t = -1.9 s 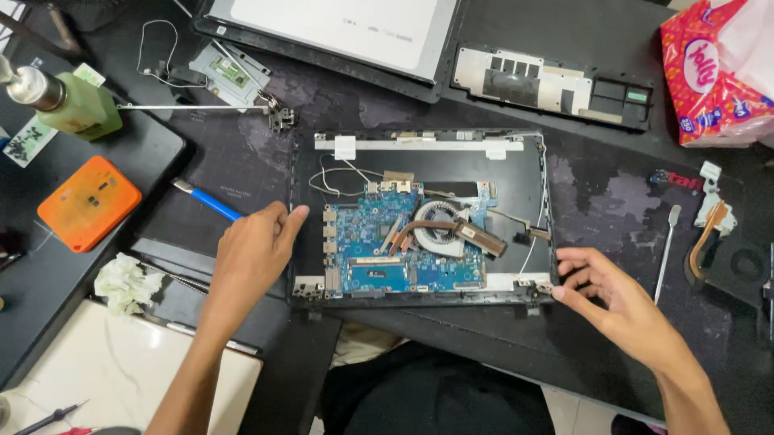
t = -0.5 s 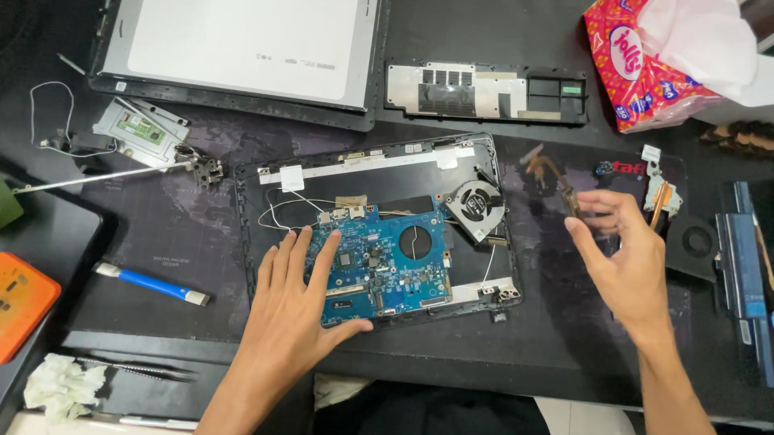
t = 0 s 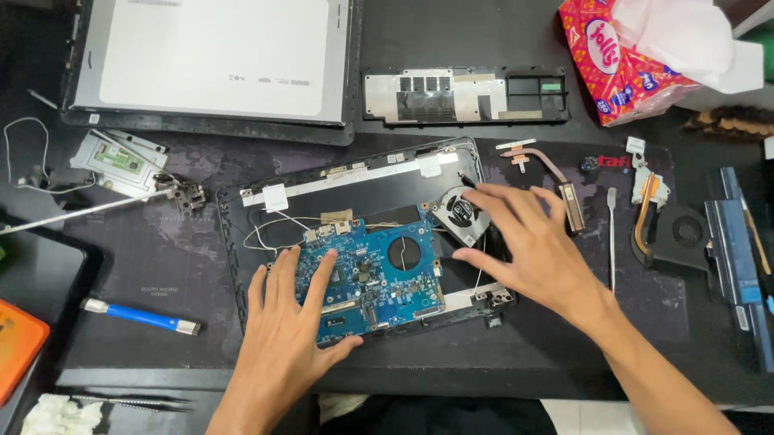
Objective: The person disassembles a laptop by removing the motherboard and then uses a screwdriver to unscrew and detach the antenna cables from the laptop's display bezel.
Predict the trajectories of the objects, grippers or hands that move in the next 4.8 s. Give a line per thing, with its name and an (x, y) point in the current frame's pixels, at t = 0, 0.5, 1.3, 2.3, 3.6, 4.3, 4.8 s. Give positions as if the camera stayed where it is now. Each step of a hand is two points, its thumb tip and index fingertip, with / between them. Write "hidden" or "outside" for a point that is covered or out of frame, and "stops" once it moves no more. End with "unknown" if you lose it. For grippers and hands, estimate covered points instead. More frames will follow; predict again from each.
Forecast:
black laptop lid: (363, 242) (363, 242) (363, 242) (363, 242) (363, 242) (363, 242) (358, 267)
blue motherboard: (363, 280) (369, 275) (460, 152) (497, 94) stops
silver cooling fan: (461, 214) (518, 187) (605, 178) (588, 160) hidden (530, 104) (530, 104)
metal tweezers: (133, 401) (133, 401) (133, 401) (133, 401) (133, 401) (286, 376) (556, 163)
left hand: (357, 342)/(331, 246) (360, 337)/(332, 243) (455, 211)/(421, 126) (441, 172)/(430, 135) outside outside (413, 185)/(408, 165)
right hand: (460, 258)/(469, 195) (502, 220)/(530, 154) (591, 207)/(627, 143) (576, 185)/(598, 133) outside (275, 411)/(260, 390) (546, 171)/(550, 155)

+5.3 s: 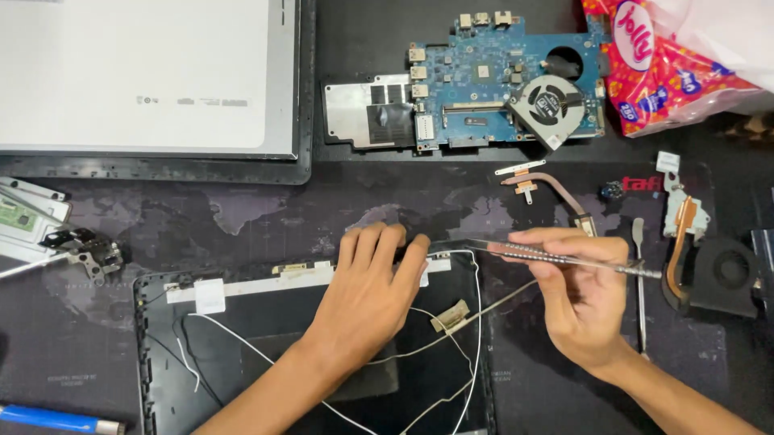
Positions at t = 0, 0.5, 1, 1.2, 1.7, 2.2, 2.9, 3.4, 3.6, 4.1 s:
metal tweezers: (556, 257) (543, 282) (546, 279) (544, 277) (545, 272) (542, 272) (566, 290) (561, 289) stops
left hand: (412, 271)/(419, 236) (412, 306)/(427, 270) (423, 297)/(422, 270) (425, 295)/(424, 268) (422, 306)/(425, 271) (426, 311)/(439, 273) (433, 310)/(457, 268) (432, 311)/(465, 265) stops
right hand: (538, 264)/(556, 242) (513, 289)/(531, 270) (519, 282)/(535, 266) (519, 282)/(535, 266) (519, 280)/(530, 265) (517, 280)/(530, 263) (533, 291)/(558, 276) (528, 289)/(547, 274) (526, 290)/(547, 275) (526, 292)/(545, 280)

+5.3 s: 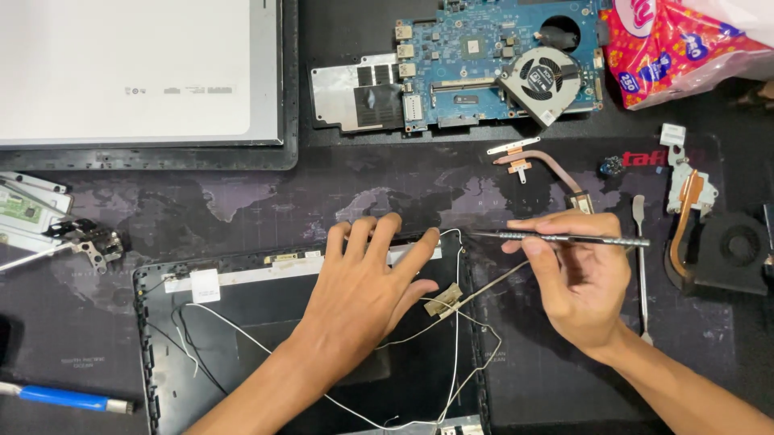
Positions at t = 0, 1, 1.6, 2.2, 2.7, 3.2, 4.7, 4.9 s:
black laptop lid: (312, 348) (307, 345) (309, 373) (301, 365) (297, 377) (350, 345) (356, 351) (350, 343)
metal tweezers: (560, 238) (549, 236) (576, 224) (562, 238) (516, 244) (708, 114) (362, 256) (368, 258)
gray display cable with connector: (444, 301) (444, 301) (444, 301) (444, 301) (445, 251) (598, 88) (511, 139) (511, 139)
left hand: (431, 285)/(431, 230) (437, 280)/(436, 222) (416, 262)/(412, 225) (362, 227)/(343, 214) (348, 234)/(333, 227) (277, 206)/(268, 191) (275, 297)/(252, 266) (276, 296)/(252, 264)
right hand: (530, 243)/(550, 225) (517, 245)/(531, 226) (553, 225)/(574, 211) (541, 241)/(555, 224) (514, 278)/(543, 268) (665, 148)/(703, 155) (354, 268)/(353, 250) (353, 270)/(353, 252)

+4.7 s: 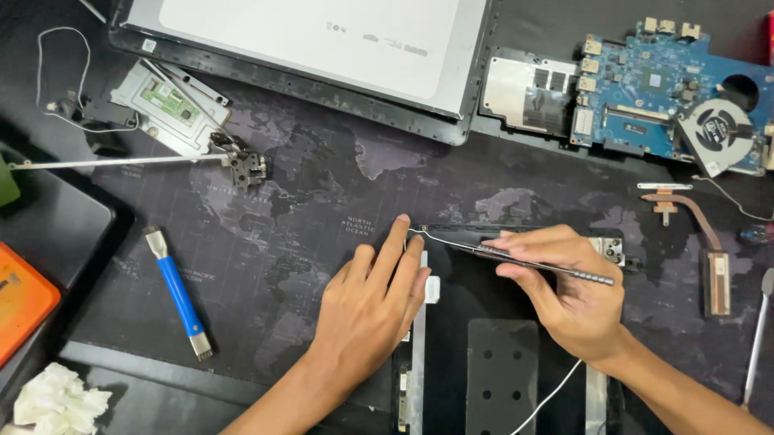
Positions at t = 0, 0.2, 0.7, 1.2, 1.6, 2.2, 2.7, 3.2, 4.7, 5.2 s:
black laptop lid: (508, 350) (502, 342) (503, 333) stops
metal tweezers: (526, 261) (528, 264) (532, 275) (532, 275) (532, 276) (530, 278) (528, 277) (530, 280) (523, 279) (516, 287)
left hand: (423, 274)/(413, 240) (423, 274)/(413, 237) (421, 270)/(412, 234) (421, 271)/(412, 233) (420, 270)/(411, 232) (418, 269)/(412, 235) (413, 268)/(412, 234) (412, 268)/(407, 230) (412, 270)/(424, 225) (413, 281)/(427, 234)
right hand: (508, 270)/(522, 252) (504, 271)/(517, 254) (508, 271)/(511, 265) (509, 271)/(512, 261) (508, 271)/(514, 263) (506, 273)/(509, 265) (505, 272)/(508, 263) (506, 272)/(513, 265) (501, 276)/(509, 266) (493, 285)/(498, 275)

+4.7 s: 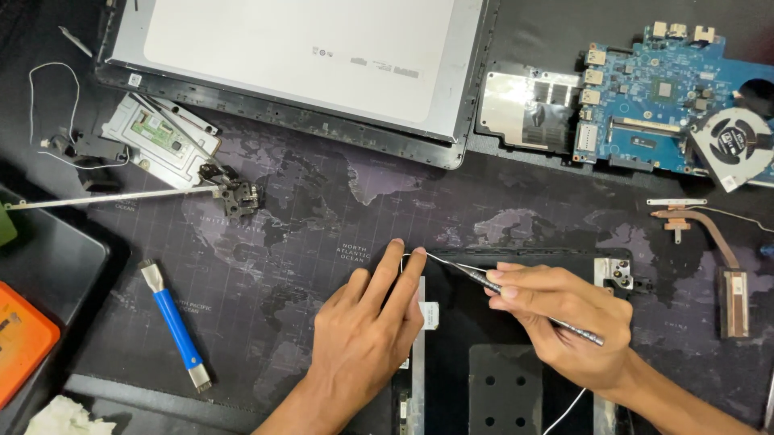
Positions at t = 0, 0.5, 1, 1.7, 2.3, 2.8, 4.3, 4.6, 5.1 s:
black laptop lid: (510, 360) (510, 360) (511, 361) (511, 362) (511, 364) (504, 371) (527, 353) stops
metal tweezers: (526, 303) (519, 312) (524, 299) (531, 292) (547, 285) (582, 272) outside outside outside
gray display cable with connector: (740, 216) (740, 216) (740, 216) (740, 216) (740, 216) (740, 216) outside outside outside
left hand: (409, 295)/(419, 249) (412, 305)/(423, 258) (415, 306)/(431, 259) (417, 304)/(436, 254) (416, 304)/(445, 254) (433, 299)/(466, 250) (677, 209)/(704, 195) (705, 210)/(707, 201) (751, 224)/(728, 207)
right hand: (502, 299)/(510, 290) (495, 309)/(499, 300) (503, 297)/(511, 288) (507, 289)/(520, 282) (520, 282)/(533, 276) (543, 267)/(563, 260) outside outside outside

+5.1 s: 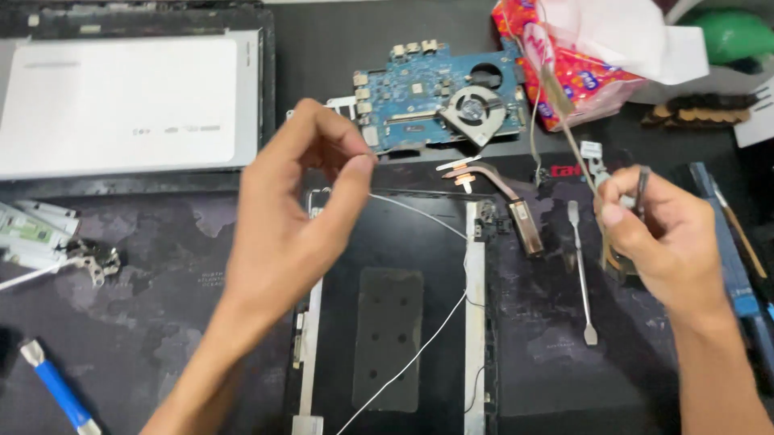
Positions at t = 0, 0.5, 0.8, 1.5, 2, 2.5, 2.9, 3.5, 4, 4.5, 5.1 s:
metal tweezers: (640, 193) (545, 203) (486, 243) (344, 339) (344, 361) (324, 370) (322, 372) (330, 371) (331, 373) stops
gray display cable with connector: (556, 94) (422, 290) (430, 283) (367, 284) (414, 296) (412, 294) (411, 292) (415, 292) (414, 292) (414, 295) (419, 295)
left hand: (362, 161)/(348, 154) (228, 355)/(231, 352) (265, 404)/(271, 401) (265, 385)/(271, 365) (269, 386)/(272, 371) (268, 386)/(273, 370) (271, 389)/(274, 370) (278, 383)/(275, 364) (284, 399)/(275, 375) (287, 410)/(272, 376) (294, 405)/(275, 376)
right hand: (615, 199)/(615, 201) (544, 226)/(528, 216) (533, 230)/(523, 239) (382, 331)/(381, 330) (357, 381)/(341, 348) (363, 379)/(314, 361) (360, 382)/(312, 367) (364, 386)/(322, 370) (363, 387)/(323, 370) (365, 390)/(327, 372) (353, 391)/(325, 372)

